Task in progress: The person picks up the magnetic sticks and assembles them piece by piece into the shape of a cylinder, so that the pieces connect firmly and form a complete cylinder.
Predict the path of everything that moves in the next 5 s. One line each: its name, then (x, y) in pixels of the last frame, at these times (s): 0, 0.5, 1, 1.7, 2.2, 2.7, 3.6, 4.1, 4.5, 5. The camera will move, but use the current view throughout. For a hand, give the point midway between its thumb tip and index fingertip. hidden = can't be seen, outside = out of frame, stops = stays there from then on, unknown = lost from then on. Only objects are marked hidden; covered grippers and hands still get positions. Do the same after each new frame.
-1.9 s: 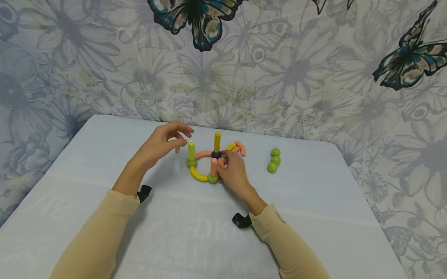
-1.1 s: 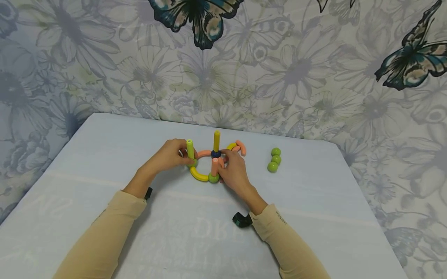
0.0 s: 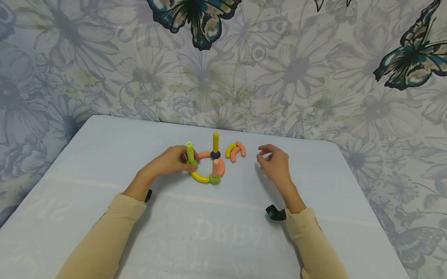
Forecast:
green magnetic ball: (276, 153) (275, 153) (274, 152) (268, 139) (236, 121) (218, 128) stops
right hand: (253, 151) (272, 148) (270, 149) (262, 136) (231, 120) (212, 127) (243, 135) (271, 145) (275, 156) (275, 153)

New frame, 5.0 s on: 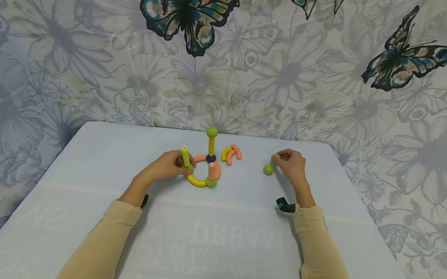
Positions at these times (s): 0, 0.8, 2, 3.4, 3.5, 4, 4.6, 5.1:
green magnetic ball: (275, 158) (249, 146) (211, 159) stops
right hand: (270, 155) (243, 143) (214, 148) (232, 151) (232, 152) (231, 152) (228, 148) (233, 146)

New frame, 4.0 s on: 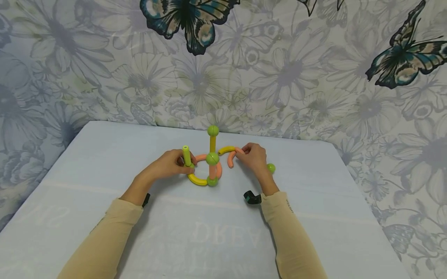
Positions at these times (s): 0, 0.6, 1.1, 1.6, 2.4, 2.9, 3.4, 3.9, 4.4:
pink curved magnetic stick: (240, 150) (239, 148) (244, 146) (235, 140) (226, 138) (224, 139) stops
right hand: (233, 152) (230, 147) (234, 145) (231, 139) (223, 142) (220, 142) stops

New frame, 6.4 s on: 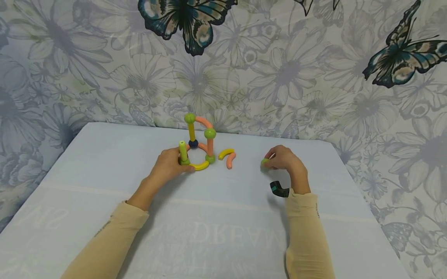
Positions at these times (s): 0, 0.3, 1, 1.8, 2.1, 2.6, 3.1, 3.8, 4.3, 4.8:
green magnetic ball: (190, 118) (190, 118) (185, 120) (176, 131) stops
green magnetic ball: (265, 164) (257, 156) (253, 155) (219, 145) (207, 145) (201, 149) stops
pink curved magnetic stick: (203, 121) (204, 120) (200, 120) (191, 124) stops
pink curved magnetic stick: (230, 160) (230, 160) (230, 160) (230, 160) (230, 160) (230, 160) (230, 160) (231, 157) (235, 154) (226, 144)
left hand: (185, 158) (185, 166) (183, 168) (192, 175) stops
right hand: (258, 163) (251, 156) (246, 154) (213, 145) (202, 145) (196, 149) (214, 141) (226, 157) (232, 150) (224, 143)

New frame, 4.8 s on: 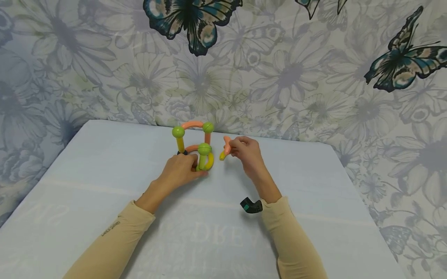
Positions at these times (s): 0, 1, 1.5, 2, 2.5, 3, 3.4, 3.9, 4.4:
green magnetic ball: (178, 132) (178, 131) (178, 132) (178, 132) (181, 134) (179, 137) (182, 144) (184, 145) (180, 143)
green magnetic ball: (204, 149) (204, 149) (206, 150) (206, 150) (205, 148) (205, 150) (212, 151) stops
pink curved magnetic stick: (228, 145) (215, 137) stops
yellow curved magnetic stick: (223, 156) (223, 156) (223, 156) (223, 156) (223, 156) (223, 156) (227, 153) (230, 153) (231, 146)
left hand: (195, 173) (195, 173) (189, 171) (180, 148) (181, 152) (180, 158) (178, 165) stops
right hand: (225, 144) (212, 136) (210, 137) (210, 142) (207, 141) (218, 141) (218, 153) (223, 154) (228, 142)

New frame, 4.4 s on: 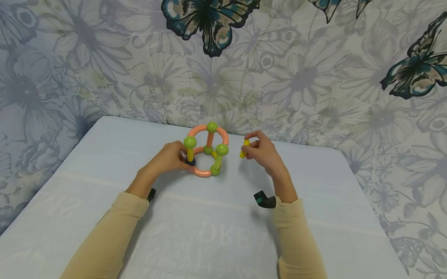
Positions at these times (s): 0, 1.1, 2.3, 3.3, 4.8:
green magnetic ball: (190, 143) (192, 143) (193, 141) (206, 147) (211, 145)
green magnetic ball: (222, 150) (224, 149) (225, 145) (233, 138) (234, 131)
pink curved magnetic stick: (224, 135) (226, 135) (225, 131) (224, 126) (222, 122)
yellow curved magnetic stick: (244, 149) (229, 170) (226, 160) (231, 154) (226, 145)
left hand: (187, 165) (193, 163) (193, 165) (197, 172) (199, 172)
right hand: (238, 143) (220, 166) (210, 164) (219, 154) (229, 136)

